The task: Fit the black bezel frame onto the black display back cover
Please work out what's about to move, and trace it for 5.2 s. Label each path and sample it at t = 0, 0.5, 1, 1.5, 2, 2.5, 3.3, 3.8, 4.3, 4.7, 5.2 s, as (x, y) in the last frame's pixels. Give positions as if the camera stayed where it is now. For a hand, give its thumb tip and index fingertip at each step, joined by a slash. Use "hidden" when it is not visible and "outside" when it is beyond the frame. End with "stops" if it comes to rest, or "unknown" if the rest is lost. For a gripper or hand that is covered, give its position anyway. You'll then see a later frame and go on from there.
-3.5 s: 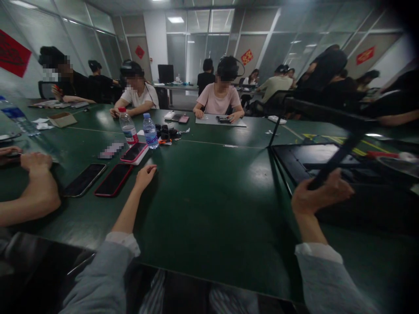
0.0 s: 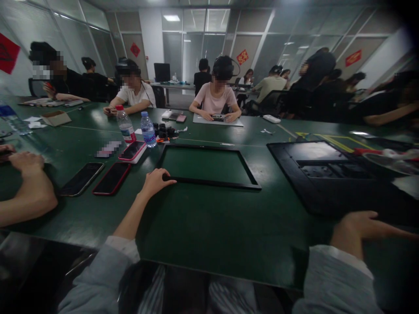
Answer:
black bezel frame: (206, 166) (212, 155) (213, 125) (211, 132) (207, 155) (203, 160) stops
black display back cover: (335, 173) (293, 164) (262, 157) (203, 161) stops
left hand: (175, 181)/(169, 178) (175, 174)/(168, 172) (167, 164)/(162, 165) (168, 167)/(161, 165) (172, 176)/(166, 172) (171, 182)/(165, 177) (157, 168)/(150, 161) (153, 166)/(151, 162) stops

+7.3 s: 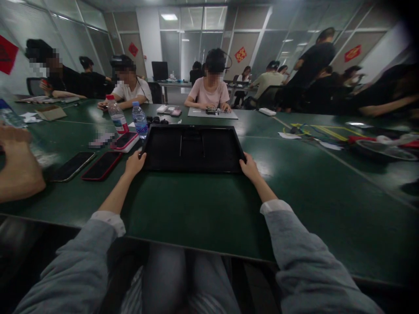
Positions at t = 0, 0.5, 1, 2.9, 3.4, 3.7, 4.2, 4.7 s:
black bezel frame: (192, 148) (193, 147) (192, 149) hidden hidden hidden (260, 123) (198, 132)
black display back cover: (192, 149) (193, 148) (192, 150) hidden (303, 150) stops
left hand: (145, 154)/(141, 152) (146, 154)/(142, 153) (148, 150)/(144, 156) (147, 150)/(150, 154) (147, 150)/(150, 154) (147, 151)/(150, 154) (146, 148)/(149, 151) (144, 142)/(142, 139)

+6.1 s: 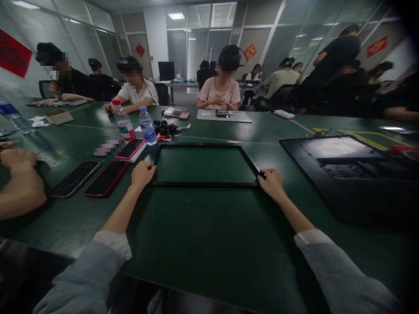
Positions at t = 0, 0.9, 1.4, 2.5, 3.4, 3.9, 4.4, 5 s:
black bezel frame: (204, 164) (204, 164) (205, 163) (206, 164) (213, 123) (219, 113) (209, 149) (204, 157)
black display back cover: (350, 170) (350, 170) (350, 170) (350, 170) (243, 162) (207, 159) stops
left hand: (156, 166)/(154, 167) (156, 167)/(153, 163) (156, 166)/(153, 159) (172, 184)/(169, 175) (168, 165)/(163, 165) (164, 162)/(158, 161) (169, 172)/(163, 168) (167, 178)/(161, 176)

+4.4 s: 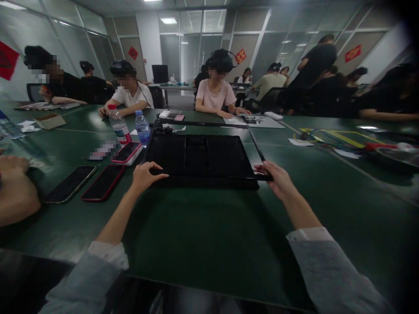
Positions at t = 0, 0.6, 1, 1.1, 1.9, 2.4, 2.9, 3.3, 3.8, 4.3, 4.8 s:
black bezel frame: (204, 151) (199, 159) (198, 159) (198, 159) (198, 159) (200, 159) stops
left hand: (166, 174)/(160, 170) (164, 180)/(158, 178) (150, 166)/(144, 159) (148, 166)/(144, 160) (147, 167)/(144, 163) (151, 166)/(146, 162) (152, 164)/(147, 161) (155, 166)/(148, 160) stops
right hand: (265, 162)/(260, 163) (252, 173)/(253, 168) (249, 174)/(251, 167) (250, 173)/(250, 167) (249, 172)/(250, 166) (251, 169)/(253, 165) stops

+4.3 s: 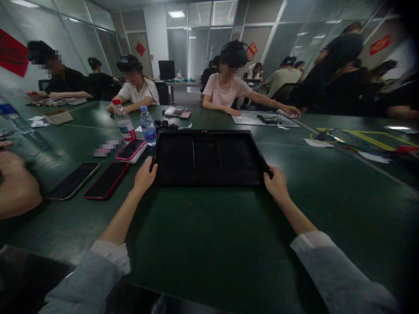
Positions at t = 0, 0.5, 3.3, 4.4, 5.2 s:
black bezel frame: (208, 157) (208, 157) (310, 135) (209, 165) (208, 169)
black display back cover: (208, 158) (208, 158) (364, 173) stops
left hand: (156, 164)/(153, 155) (157, 165)/(153, 156) (159, 166)/(155, 160) (156, 168)/(155, 166) (157, 170)/(154, 167)
right hand: (265, 173)/(265, 165) (265, 173)/(264, 165) (324, 172)/(361, 158) (267, 178)/(269, 168) (266, 180)/(264, 171)

